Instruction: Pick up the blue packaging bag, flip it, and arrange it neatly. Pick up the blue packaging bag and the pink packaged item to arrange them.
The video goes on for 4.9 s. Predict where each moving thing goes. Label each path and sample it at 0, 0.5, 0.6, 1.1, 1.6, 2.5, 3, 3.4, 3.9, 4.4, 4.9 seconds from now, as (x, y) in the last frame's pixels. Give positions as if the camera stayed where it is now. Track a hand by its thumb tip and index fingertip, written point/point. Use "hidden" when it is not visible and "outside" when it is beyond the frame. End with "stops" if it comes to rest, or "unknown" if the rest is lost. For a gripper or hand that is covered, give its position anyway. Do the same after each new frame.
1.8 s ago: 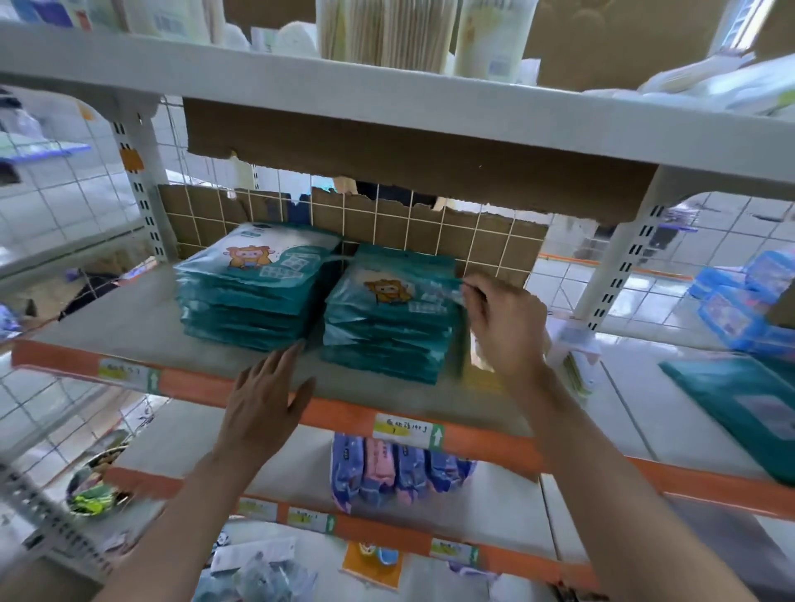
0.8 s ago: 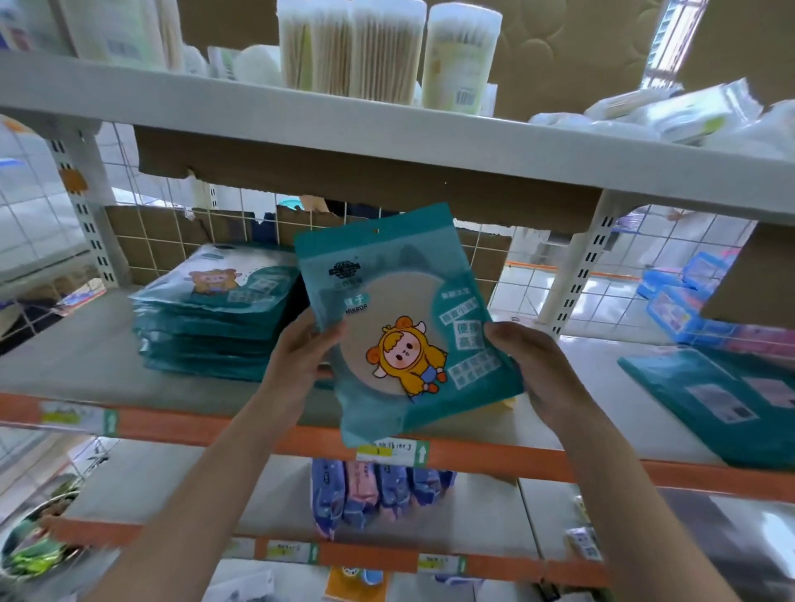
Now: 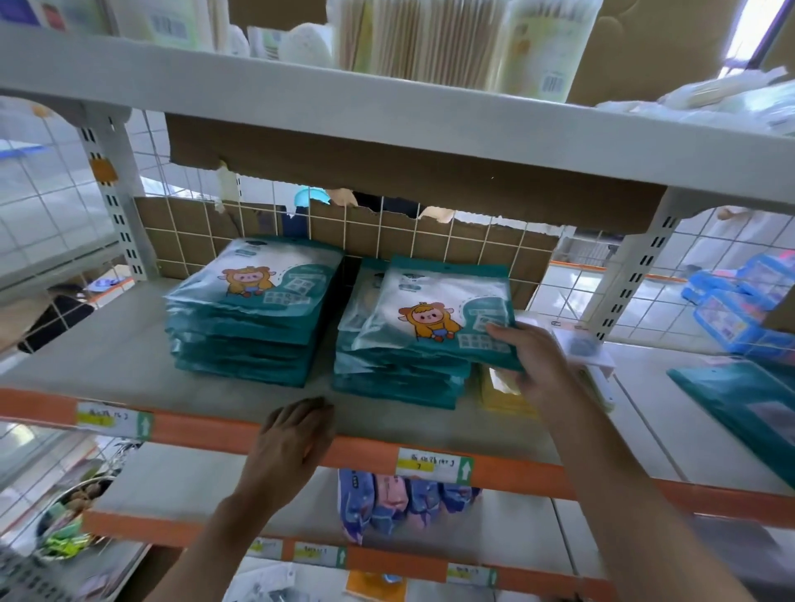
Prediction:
teal bag with a pale round mirror: (439, 313) (432, 323) (427, 322) (409, 301) (408, 299) (406, 292) stops
left hand: (332, 421)/(328, 417) (329, 416)/(333, 414) (329, 415)/(333, 413) (331, 416)/(333, 413) (330, 414)/(333, 415) (351, 427)/(349, 416) (533, 459)/(495, 406) (709, 510)/(637, 440) outside/(765, 427) outside/(784, 390) outside
right hand: (480, 330)/(480, 324) (483, 355)/(481, 346) (477, 352)/(479, 337) (464, 322)/(459, 309) (462, 321)/(457, 315) (518, 398)/(533, 359) (641, 451)/(652, 404) (788, 509)/(790, 456) outside outside outside

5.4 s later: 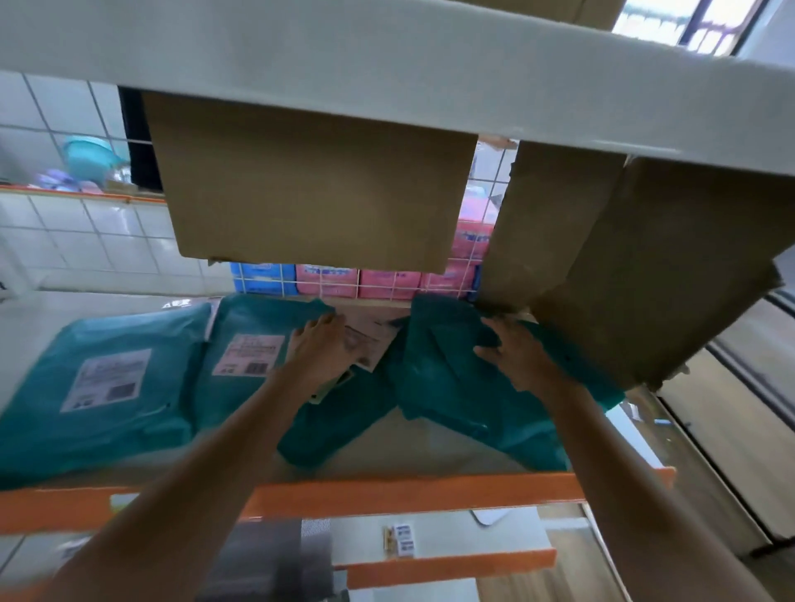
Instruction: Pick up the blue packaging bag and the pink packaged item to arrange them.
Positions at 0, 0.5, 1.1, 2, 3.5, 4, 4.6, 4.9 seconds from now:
teal bag with an orange round mirror: (553, 366) (519, 376) (513, 400) (306, 396) outside outside outside outside
green hand mirror in pink packaging: (363, 344) (368, 341) (347, 327) outside outside outside outside outside
left hand: (367, 341)/(347, 324) (374, 338)/(346, 312) (336, 306)/(332, 290) outside outside outside outside outside
right hand: (473, 349)/(481, 319) (458, 356)/(472, 328) (471, 352)/(483, 346) (230, 332)/(241, 314) outside outside outside outside

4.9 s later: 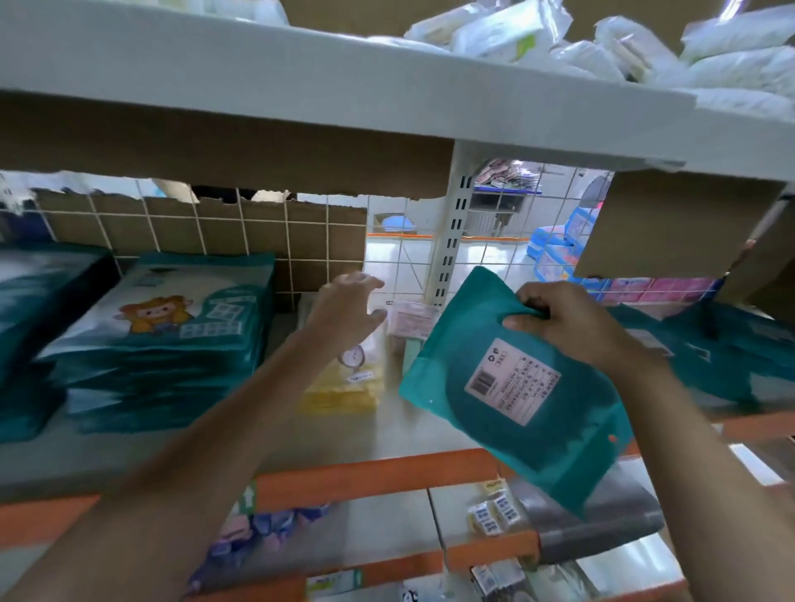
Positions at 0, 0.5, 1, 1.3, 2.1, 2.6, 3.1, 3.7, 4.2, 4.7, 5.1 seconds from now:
teal bag with an orange round mirror: (517, 387) (475, 425) (351, 518) (200, 488) outside (19, 320) outside outside (55, 318) (59, 340) (140, 317)
left hand: (387, 306)/(383, 276) (298, 337)/(293, 294) (120, 429)/(112, 366) (6, 401)/(12, 340) outside outside outside outside outside (20, 377)/outside (66, 476)/(85, 458)
right hand: (500, 320)/(515, 322) (447, 341)/(476, 343) (327, 407)/(355, 408) (191, 386)/(217, 385) (26, 330)/(47, 303) (46, 411)/(43, 322) (83, 259)/(105, 258) (111, 302)/(101, 284) (159, 356)/(174, 326) (111, 404)/(135, 367) (226, 333)/(233, 315)

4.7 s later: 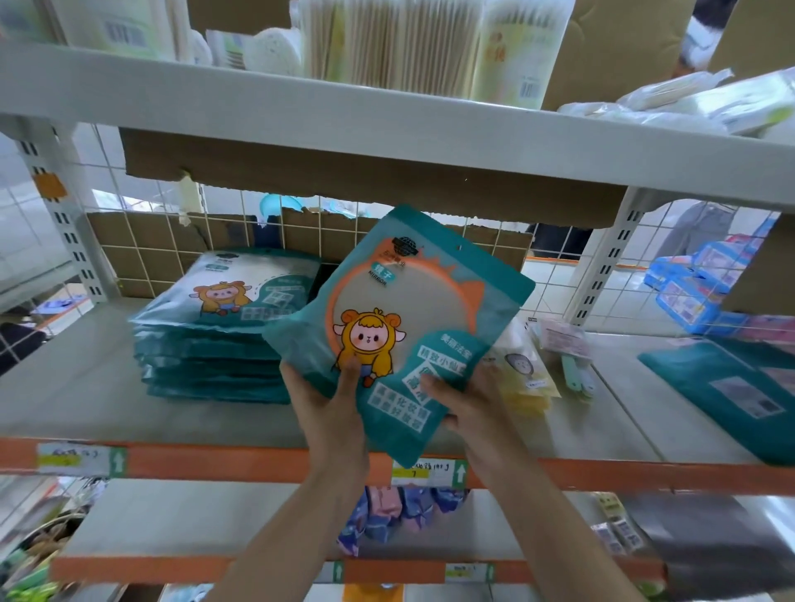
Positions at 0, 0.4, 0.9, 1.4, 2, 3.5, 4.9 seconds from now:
teal bag with an orange round mirror: (400, 329) (429, 317) (419, 328) (405, 306) (401, 304) (394, 302) (394, 302)
left hand: (358, 354)/(323, 338) (347, 433)/(348, 421) (332, 419)/(331, 428) (336, 420)/(333, 430) (333, 422)/(332, 433) (370, 431)/(368, 431) (578, 383)/(565, 359)
right hand: (415, 380)/(424, 355) (469, 334)/(472, 320) (475, 348)/(470, 344) (465, 315)/(463, 307) (458, 320)/(456, 312) (504, 346)/(518, 326) (625, 406)/(628, 378)

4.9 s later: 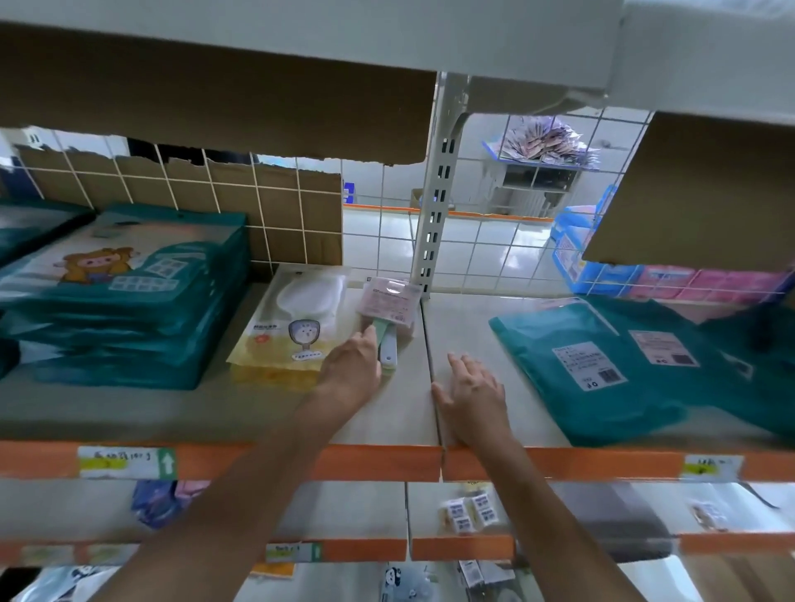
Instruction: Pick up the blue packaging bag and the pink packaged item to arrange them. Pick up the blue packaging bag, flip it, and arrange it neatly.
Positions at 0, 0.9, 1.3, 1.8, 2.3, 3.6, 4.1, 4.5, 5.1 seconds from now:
green hand mirror in pink packaging: (388, 308) (435, 308) (422, 334) (403, 320) (391, 307) stops
left hand: (374, 353)/(371, 324) (384, 360)/(403, 350) (408, 382)/(406, 369) (366, 407)/(365, 405) (364, 410)/(369, 404) (365, 409)/(372, 386) (365, 411)/(369, 387) (462, 425)/(455, 394) (629, 452)/(601, 412)
right hand: (435, 378)/(453, 345) (446, 343)/(432, 344) (453, 346)/(439, 349) (430, 324)/(418, 334) (414, 307)/(419, 323) (425, 330)/(440, 307) (477, 414)/(493, 368) (595, 446)/(616, 395) (721, 445)/(719, 393)

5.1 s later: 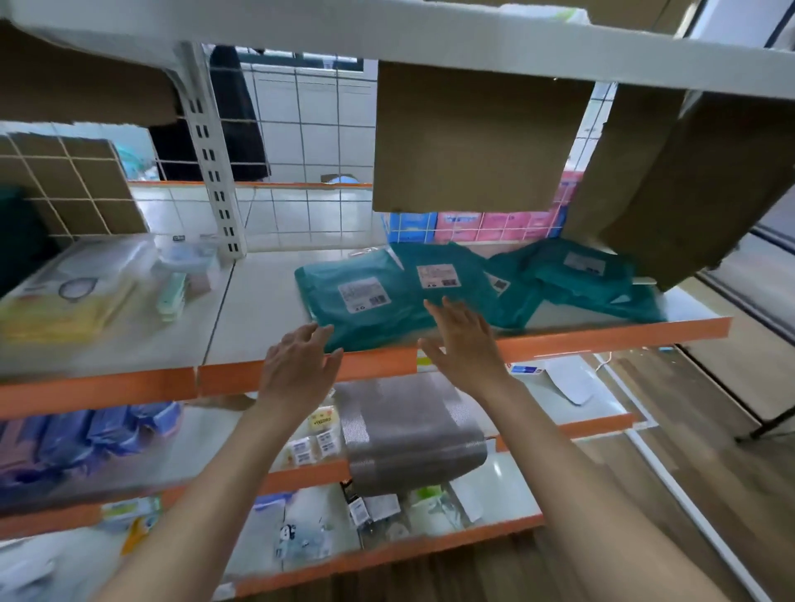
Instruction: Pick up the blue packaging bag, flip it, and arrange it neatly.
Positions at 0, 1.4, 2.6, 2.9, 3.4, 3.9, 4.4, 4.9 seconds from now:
teal bag with a white label: (360, 298) (381, 308) (367, 278) (368, 267) (310, 367) (128, 413) outside outside
teal bag with a pink label: (440, 279) (453, 279) (497, 262) (531, 245) (520, 332) (362, 350) (138, 381) (9, 308)
left hand: (341, 346)/(332, 320) (377, 296)/(322, 315) (339, 232)/(341, 243) (353, 212)/(351, 214) (290, 310)/(294, 290) (98, 343)/(115, 305) outside outside
right hand: (420, 332)/(428, 294) (460, 279)/(463, 273) (529, 250)/(526, 249) (575, 224)/(571, 209) (545, 286)/(536, 269) (375, 289)/(369, 268) (153, 318)/(145, 301) outside

